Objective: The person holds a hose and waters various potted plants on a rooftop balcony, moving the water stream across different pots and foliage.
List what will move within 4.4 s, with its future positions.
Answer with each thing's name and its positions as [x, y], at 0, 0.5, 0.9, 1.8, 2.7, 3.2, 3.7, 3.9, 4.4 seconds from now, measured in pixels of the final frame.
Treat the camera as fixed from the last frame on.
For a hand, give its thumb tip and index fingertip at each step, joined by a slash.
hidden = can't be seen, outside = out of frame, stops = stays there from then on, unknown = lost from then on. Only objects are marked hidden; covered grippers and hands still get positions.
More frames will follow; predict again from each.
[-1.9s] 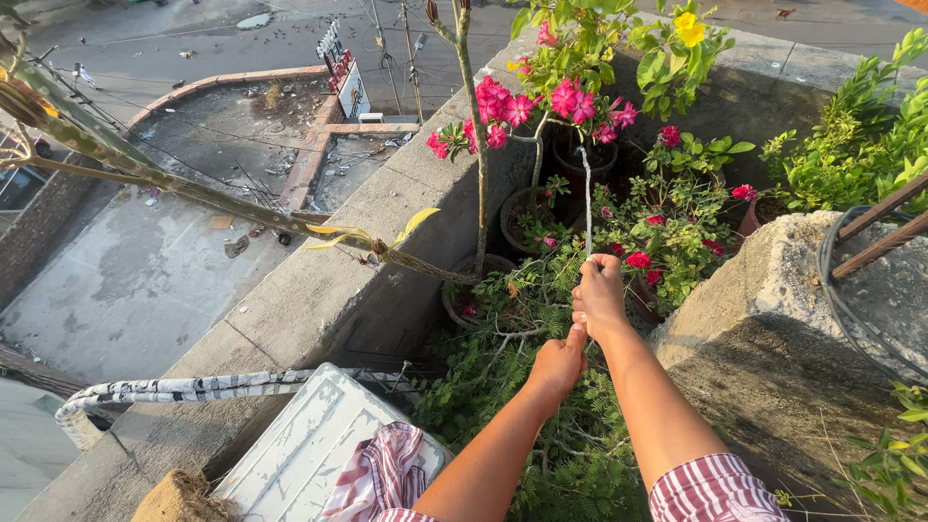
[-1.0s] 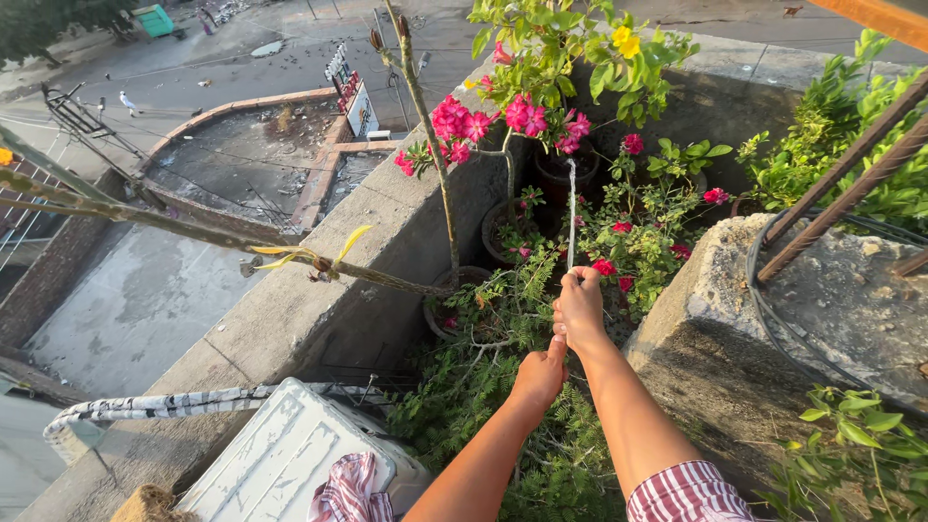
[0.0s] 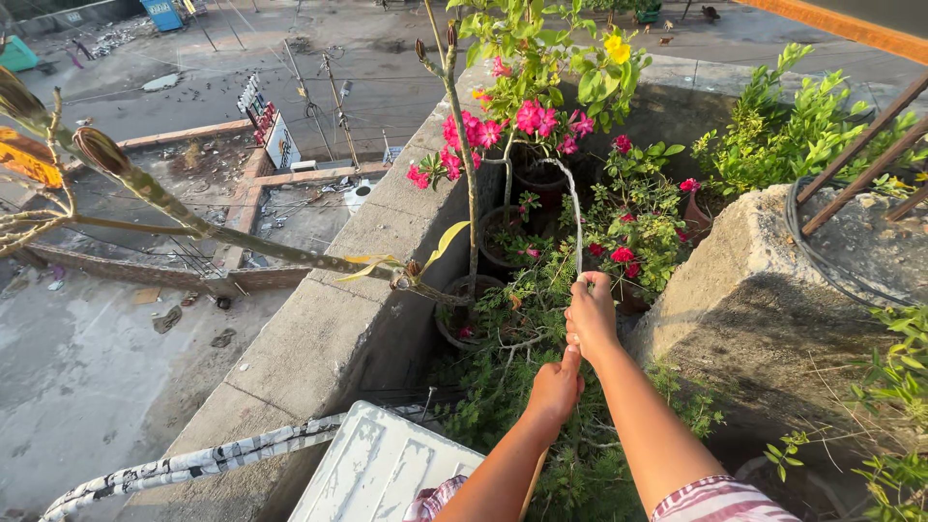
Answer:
garden hose: [581, 291] [583, 301] [603, 312] [579, 302] [593, 299] [605, 302] [592, 296] [583, 296] [600, 300]
left hand: [573, 346]/[577, 391] [578, 357]/[584, 406] [601, 370]/[608, 420] [575, 355]/[580, 403] [595, 356]/[603, 402] [606, 357]/[618, 405] [588, 349]/[594, 396] [576, 349]/[584, 394] [587, 350]/[589, 395]
right hand: [578, 279]/[580, 281] [578, 292]/[581, 291] [599, 304]/[600, 300] [572, 292]/[577, 292] [588, 291]/[590, 289] [600, 291]/[601, 291] [586, 286]/[589, 285] [578, 285]/[581, 285] [598, 290]/[600, 288]

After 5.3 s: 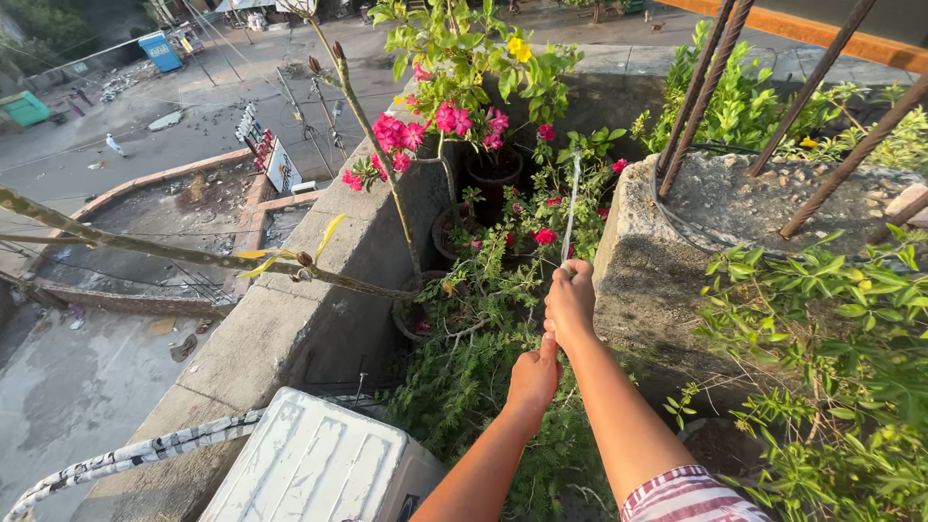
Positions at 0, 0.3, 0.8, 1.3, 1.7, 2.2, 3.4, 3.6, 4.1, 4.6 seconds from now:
garden hose: [563, 278] [559, 285] [541, 287] [537, 285] [547, 285] [575, 288] [569, 285] [568, 285] stops
left hand: [549, 332]/[554, 381] [545, 336]/[548, 385] [519, 336]/[521, 383] [518, 336]/[521, 385] [535, 337]/[540, 386] [560, 344]/[565, 391] [549, 339]/[556, 386] [548, 338]/[555, 386] [542, 337]/[550, 387] [541, 336]/[547, 387]
right hand: [559, 270]/[563, 267] [556, 275]/[560, 275] [539, 277]/[545, 275] [532, 275]/[536, 273] [544, 271]/[545, 273] [571, 277]/[573, 276] [566, 278]/[572, 274] [564, 278]/[572, 273] [561, 276]/[566, 274] [557, 275]/[562, 272]

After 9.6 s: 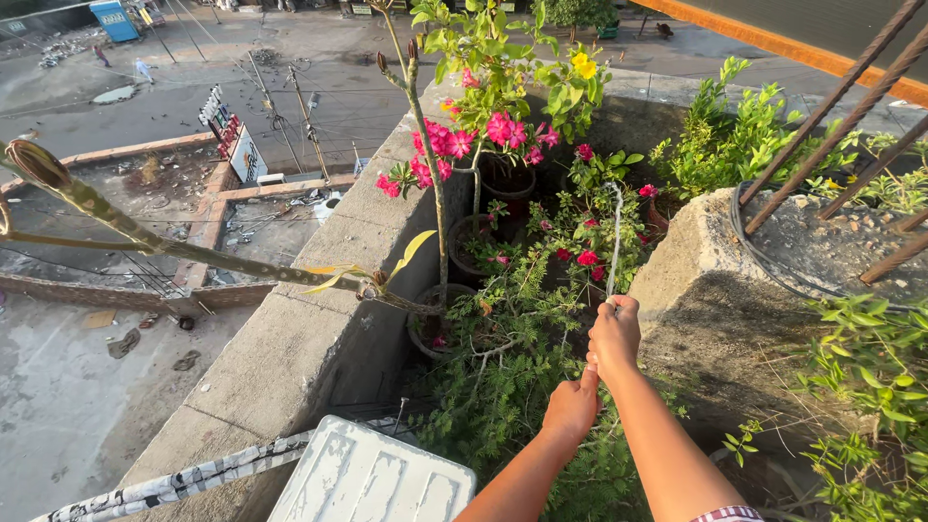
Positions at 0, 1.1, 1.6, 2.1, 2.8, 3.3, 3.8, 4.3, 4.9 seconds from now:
garden hose: [609, 310] [583, 301] [601, 311] [604, 310] [595, 307] [602, 279] [636, 234] [631, 235] [629, 245]
left hand: [592, 361]/[594, 413] [565, 354]/[570, 400] [571, 356]/[574, 402] [571, 356]/[576, 400] [561, 352]/[566, 396] [567, 320]/[566, 358] [601, 257]/[594, 287] [599, 261]/[595, 293] [594, 268]/[590, 302]
right hand: [605, 303]/[610, 301] [579, 293]/[584, 293] [600, 303]/[608, 301] [606, 303]/[611, 301] [592, 303]/[600, 298] [602, 269]/[602, 272] [631, 229]/[638, 228] [631, 232]/[636, 233] [629, 240]/[635, 241]

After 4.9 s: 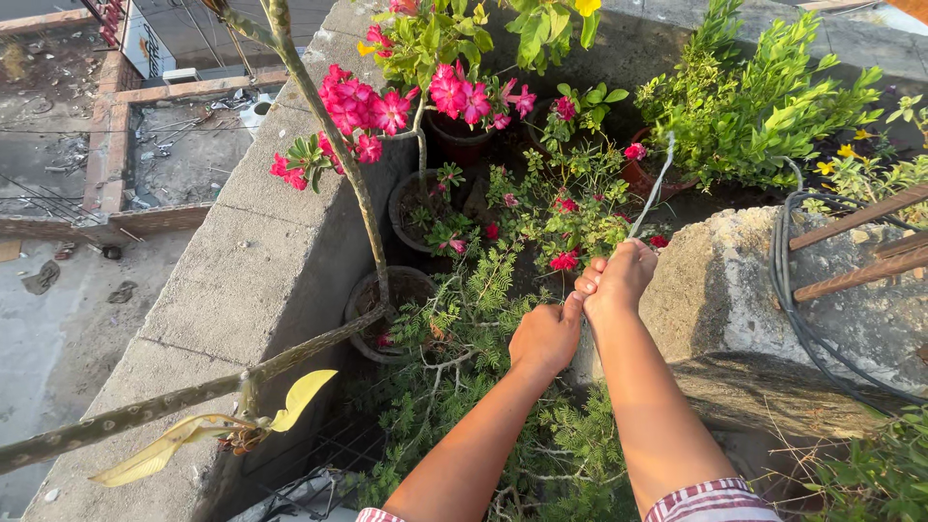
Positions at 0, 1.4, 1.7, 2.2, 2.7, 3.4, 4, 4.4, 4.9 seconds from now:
garden hose: [622, 257] [617, 271] [620, 270] [623, 268] [621, 268] [617, 273] stops
left hand: [578, 294]/[570, 328] [569, 312]/[562, 348] [570, 312]/[560, 343] [569, 313]/[562, 348] [567, 314]/[561, 348] [565, 315]/[558, 346] [566, 316]/[559, 345] [569, 318]/[560, 351] [569, 320]/[559, 354]
right hand: [622, 246]/[628, 247] [616, 263]/[620, 259] [619, 263]/[621, 259] [628, 259]/[624, 258] [626, 259]/[621, 258] [621, 265]/[617, 263] stops

